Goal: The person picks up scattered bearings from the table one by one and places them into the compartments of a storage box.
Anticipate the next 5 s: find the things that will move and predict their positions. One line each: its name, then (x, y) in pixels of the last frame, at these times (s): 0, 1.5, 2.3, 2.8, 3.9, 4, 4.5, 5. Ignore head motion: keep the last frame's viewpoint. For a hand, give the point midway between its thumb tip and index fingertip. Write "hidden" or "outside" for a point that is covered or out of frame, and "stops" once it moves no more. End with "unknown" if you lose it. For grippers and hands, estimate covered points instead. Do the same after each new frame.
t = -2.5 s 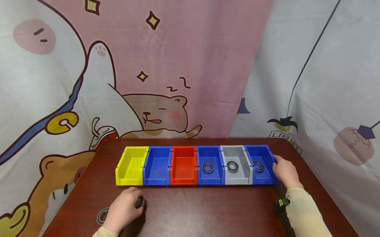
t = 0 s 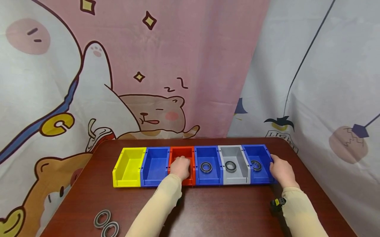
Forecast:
left hand: (190, 170) (186, 172) (174, 180) (155, 192) (107, 216) (107, 219) (109, 223) (111, 224)

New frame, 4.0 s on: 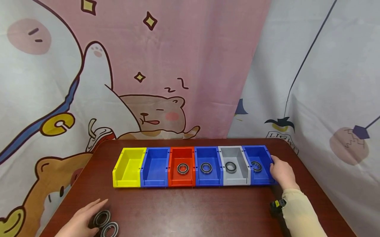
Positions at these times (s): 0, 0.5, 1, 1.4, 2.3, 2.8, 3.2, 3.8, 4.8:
metal ball bearing: (102, 219) (102, 219) (103, 219) (102, 217) (122, 186) (142, 171) (152, 167) (160, 166) (162, 168)
left hand: (107, 219) (109, 223) (111, 224) (110, 222) (127, 186) (148, 172) (157, 167) (163, 167) (164, 171)

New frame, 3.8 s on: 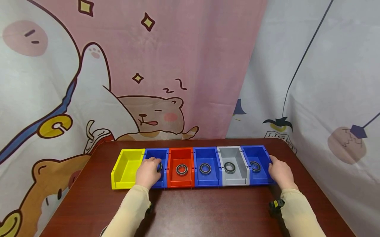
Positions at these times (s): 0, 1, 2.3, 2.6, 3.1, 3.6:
left hand: (161, 168) (162, 172) (162, 168) (163, 173) (160, 187) (148, 211)

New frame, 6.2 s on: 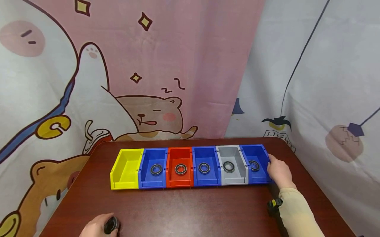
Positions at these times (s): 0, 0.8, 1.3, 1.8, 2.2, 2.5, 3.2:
metal ball bearing: hidden (117, 191) (122, 172) (127, 165) (130, 166) (131, 167) (133, 168)

